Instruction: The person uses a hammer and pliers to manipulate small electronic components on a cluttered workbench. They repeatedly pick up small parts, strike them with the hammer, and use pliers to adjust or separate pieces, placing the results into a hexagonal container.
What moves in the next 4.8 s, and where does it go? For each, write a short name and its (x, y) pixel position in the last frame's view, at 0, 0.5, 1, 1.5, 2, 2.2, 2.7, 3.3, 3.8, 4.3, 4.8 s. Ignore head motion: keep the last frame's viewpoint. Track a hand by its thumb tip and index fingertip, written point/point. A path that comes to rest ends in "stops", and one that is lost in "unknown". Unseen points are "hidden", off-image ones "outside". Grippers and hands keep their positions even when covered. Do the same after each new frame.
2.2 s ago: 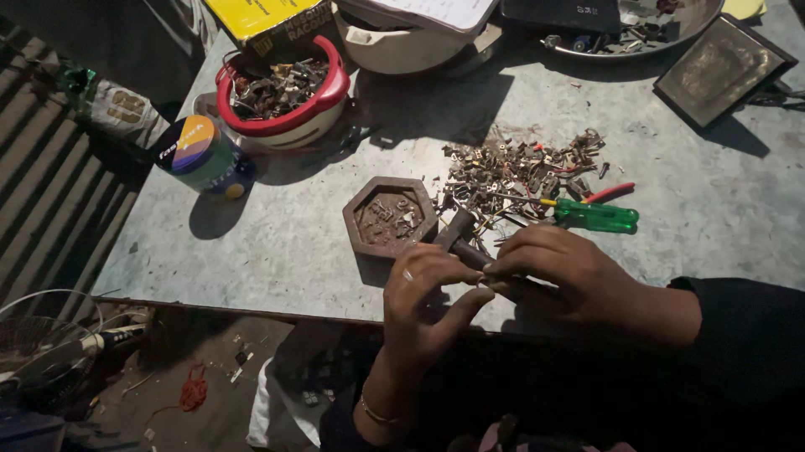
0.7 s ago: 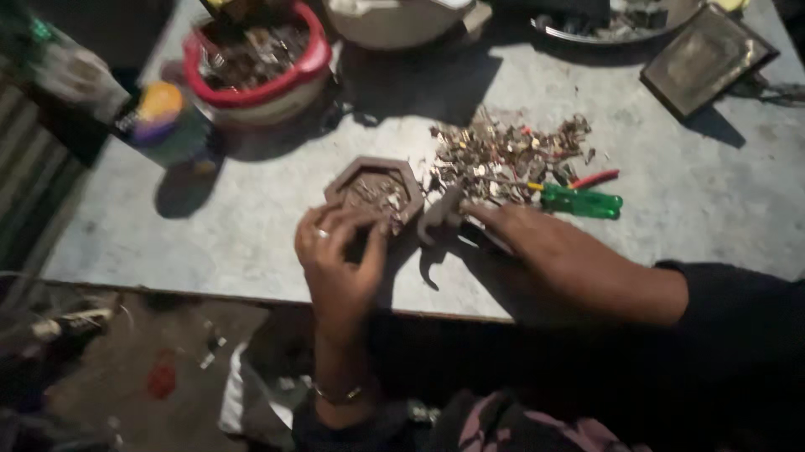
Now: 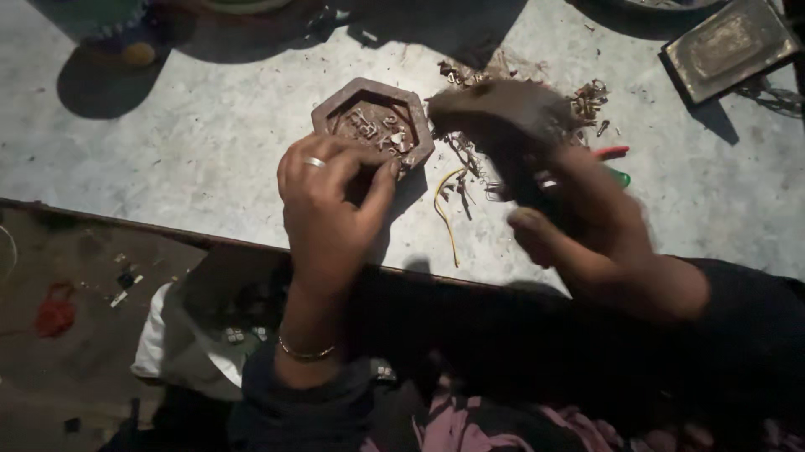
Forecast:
dark claw hammer: (528, 169) (497, 169) (521, 153) (499, 195) (473, 254) (489, 223) (512, 216) stops
small metal electronic component: (395, 162) (393, 158) (396, 162) (391, 164) (388, 168) (409, 186) (468, 224) (472, 232) (464, 231) (467, 238) (453, 232)
left hand: (393, 170)/(380, 164) (389, 165)/(377, 158) (389, 171)/(377, 165) (386, 168)/(373, 167) (385, 176)/(376, 165) (401, 190)/(395, 175) (453, 232)/(456, 215) (473, 249)/(462, 224) (454, 239)/(453, 222) (470, 242)/(463, 229) (438, 237)/(437, 221)
right hand: (515, 213)/(509, 135) (495, 213)/(475, 139) (522, 219)/(507, 129) (497, 236)/(469, 169) (503, 274)/(435, 255) (510, 240)/(452, 213) (499, 251)/(485, 211) (490, 242)/(474, 225) (482, 254)/(469, 227) (480, 249)/(478, 246) (466, 257)/(462, 229)

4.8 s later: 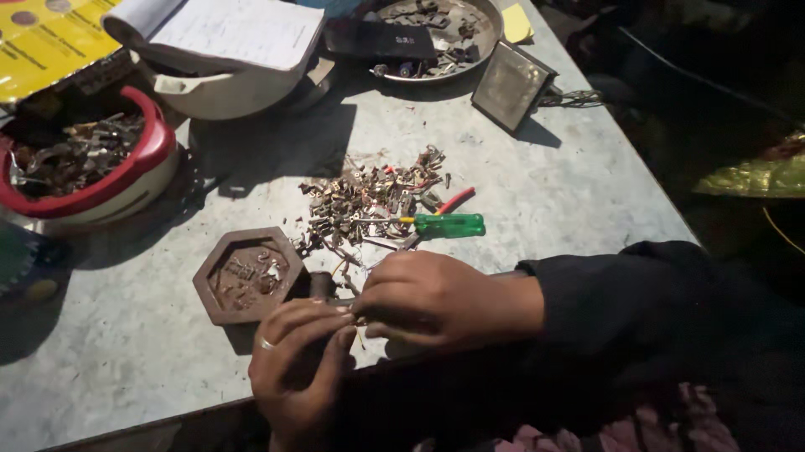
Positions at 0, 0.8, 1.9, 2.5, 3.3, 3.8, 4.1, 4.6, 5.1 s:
small metal electronic component: (358, 320) (376, 306) (266, 292) (274, 290) (284, 291) stops
left hand: (352, 328)/(341, 316) (372, 315)/(363, 308) (265, 303)/(249, 294) (273, 307)/(260, 291) (284, 304)/(269, 289) (285, 298)/(269, 288) stops
right hand: (374, 339)/(361, 316) (411, 319)/(384, 295) (404, 326)/(353, 289) (409, 324)/(350, 288) (404, 328)/(350, 288) (407, 328)/(348, 287) (398, 327)/(351, 284) (405, 325)/(347, 285) (399, 321)/(349, 287)

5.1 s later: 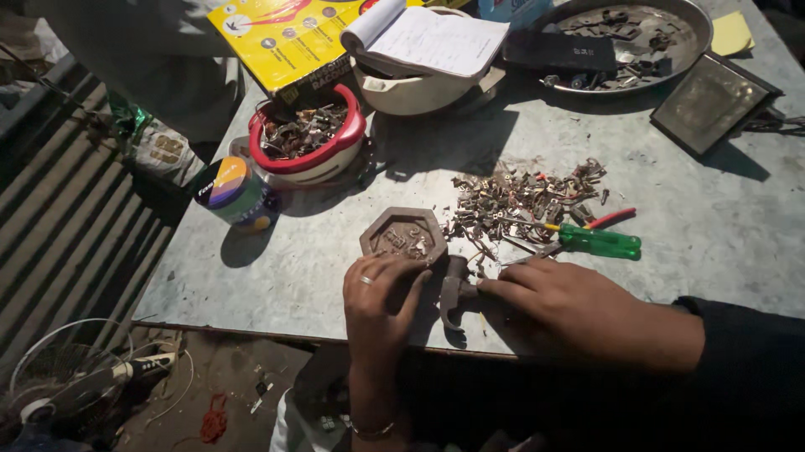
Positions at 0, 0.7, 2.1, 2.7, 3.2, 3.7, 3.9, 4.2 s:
dark claw hammer: (493, 296) (494, 294) (530, 241) (478, 260) (484, 261) (447, 245) (417, 222) (414, 209)
rusty hexagonal iron weight: (402, 242) (402, 242) (402, 242) (402, 242) (402, 244) (379, 226) (361, 217) (360, 214)
green-handled screwdriver: (580, 237) (580, 237) (580, 237) (580, 237) (580, 237) (577, 232) (578, 235) (598, 233)
small metal electronic component: (429, 267) (428, 267) (447, 259) (391, 275) (394, 260) (397, 246) (398, 241) (400, 233)
left hand: (425, 275)/(415, 263) (424, 278)/(416, 262) (445, 274)/(435, 266) (403, 281)/(394, 280) (459, 292)/(453, 281) (421, 270)/(415, 251) (397, 253)/(387, 239) (395, 234)/(388, 228)
right hand: (522, 329)/(480, 282) (529, 308)/(489, 275) (524, 277)/(486, 231) (487, 263)/(431, 239) (558, 203)/(541, 177) (577, 262)/(553, 232) (571, 260)/(547, 229) (595, 252)/(572, 224)

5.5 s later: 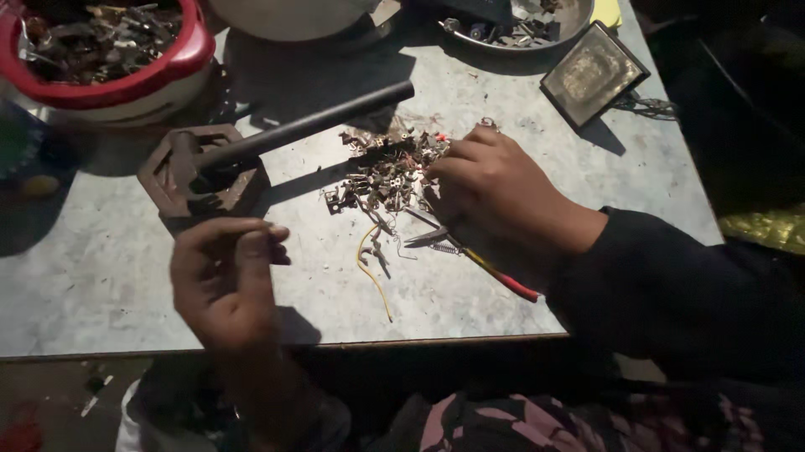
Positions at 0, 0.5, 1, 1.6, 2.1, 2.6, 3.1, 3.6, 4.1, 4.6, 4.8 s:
small metal electronic component: (270, 232) (350, 229) (323, 234) (358, 234) (427, 254) (410, 237) (427, 244) (426, 258) (429, 270) (432, 271) (438, 267)
left hand: (254, 230)/(247, 223) (344, 237)/(333, 228) (319, 239)/(305, 228) (356, 243)/(347, 233) (408, 273)/(406, 246) (404, 252)/(399, 236) (416, 260)/(416, 247) (428, 278)/(414, 253) (423, 284)/(412, 272) (425, 294)/(414, 277) (433, 292)/(421, 273)
right hand: (450, 194)/(435, 177) (452, 186)/(449, 174) (465, 203)/(452, 180) (448, 224)/(440, 207) (447, 264)/(432, 247) unknown

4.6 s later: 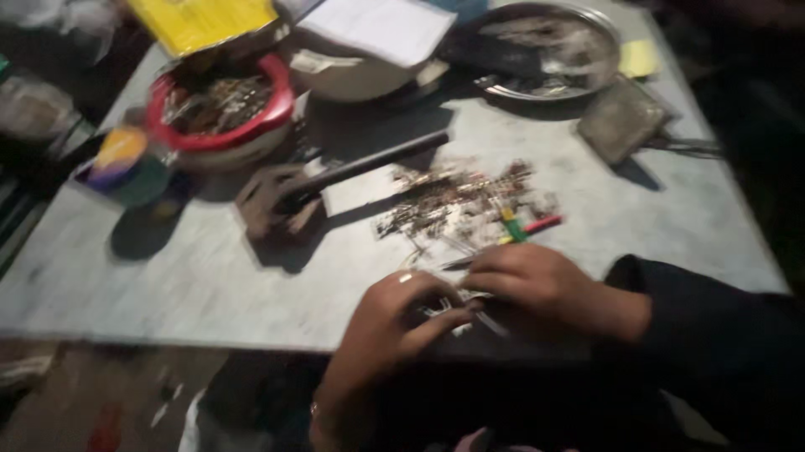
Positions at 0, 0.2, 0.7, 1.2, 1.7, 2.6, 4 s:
small metal electronic component: (470, 299) (476, 295) (474, 305) (470, 296) (467, 292) (465, 282) (472, 292)
left hand: (462, 318)/(452, 302) (469, 317)/(459, 298) (460, 322)/(454, 303) (466, 312)/(454, 297) (458, 304)/(451, 289) (463, 292)/(454, 278) (461, 298)/(457, 284)
right hand: (494, 304)/(469, 280) (501, 305)/(480, 278) (495, 308)/(479, 289) (486, 302)/(478, 281) (478, 301)/(478, 283) (481, 281)/(470, 278) (486, 300)/(476, 297)

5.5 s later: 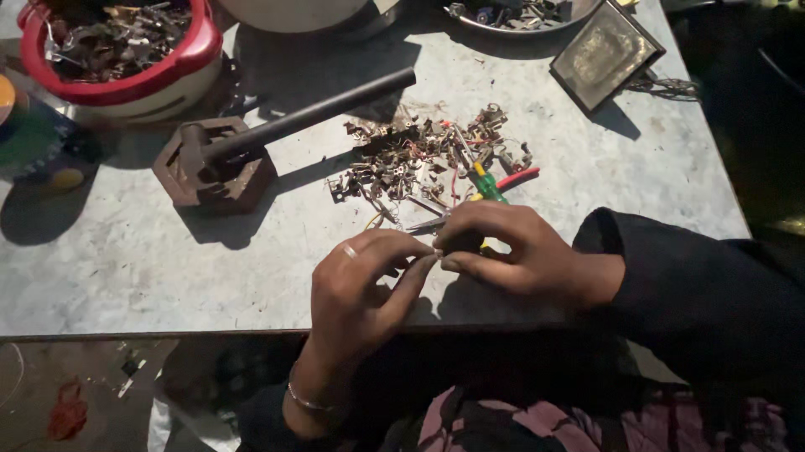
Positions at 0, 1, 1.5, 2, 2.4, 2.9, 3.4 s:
small metal electronic component: (439, 254) (440, 250) (413, 240) (437, 231) (433, 236) (436, 249) (404, 241)
left hand: (430, 262)/(424, 251) (438, 261)/(428, 246) (415, 247)/(405, 241) (431, 243)/(423, 231) (434, 252)/(425, 240) (436, 261)/(425, 250) (404, 247)/(393, 238)
right hand: (453, 265)/(442, 245) (458, 264)/(447, 243) (468, 235)/(456, 206) (474, 243)/(454, 210) (470, 257)/(448, 226) (451, 258)/(443, 238) (470, 220)/(463, 208)

